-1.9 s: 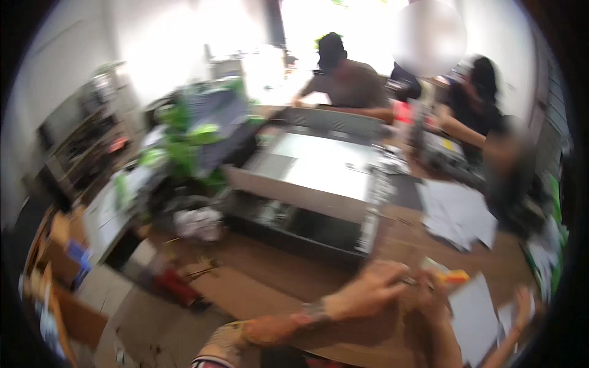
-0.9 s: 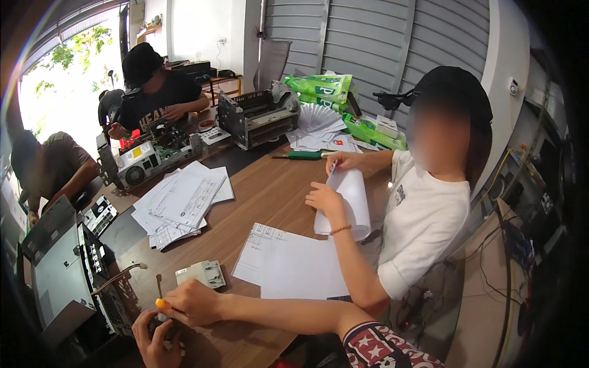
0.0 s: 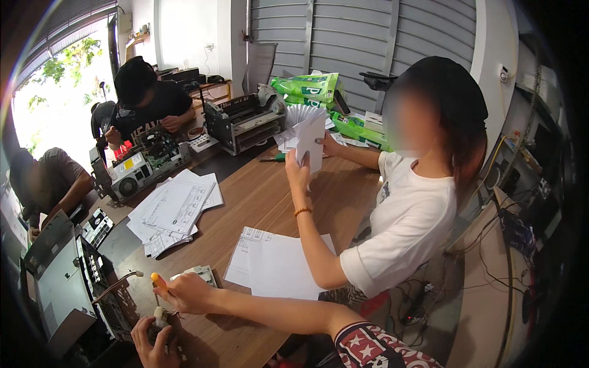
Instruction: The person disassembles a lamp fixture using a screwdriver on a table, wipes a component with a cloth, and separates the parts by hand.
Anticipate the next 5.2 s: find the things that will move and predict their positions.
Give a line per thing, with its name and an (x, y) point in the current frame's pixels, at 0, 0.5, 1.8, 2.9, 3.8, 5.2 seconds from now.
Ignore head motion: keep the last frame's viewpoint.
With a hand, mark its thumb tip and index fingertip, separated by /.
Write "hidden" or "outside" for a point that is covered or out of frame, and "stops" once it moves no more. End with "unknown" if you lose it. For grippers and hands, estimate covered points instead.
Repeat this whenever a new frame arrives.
yellow and red screwdriver: (162, 286) (160, 281) (156, 298) (155, 294) (174, 287) (177, 286)

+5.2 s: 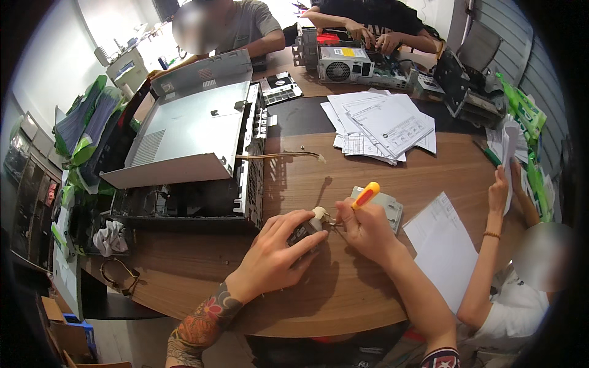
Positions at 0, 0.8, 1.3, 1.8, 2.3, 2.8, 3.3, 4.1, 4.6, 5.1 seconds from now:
yellow and red screwdriver: (357, 202) (386, 199) (388, 227) hidden hidden hidden hidden hidden hidden hidden
small lamp module with white ceramic cap and wires: (308, 228) (331, 244) stops
left hand: (311, 254)/(325, 234) (322, 273)/(334, 253) (327, 274)/(339, 258) stops
right hand: (336, 207)/(341, 217) (370, 192)/(366, 185) (421, 193)/(385, 222) (399, 204)/(388, 247) (395, 206)/(385, 247) (398, 205)/(388, 246) (410, 200)/(393, 243) (393, 197)/(382, 241) (400, 196)/(391, 242) (392, 188)/(386, 233)

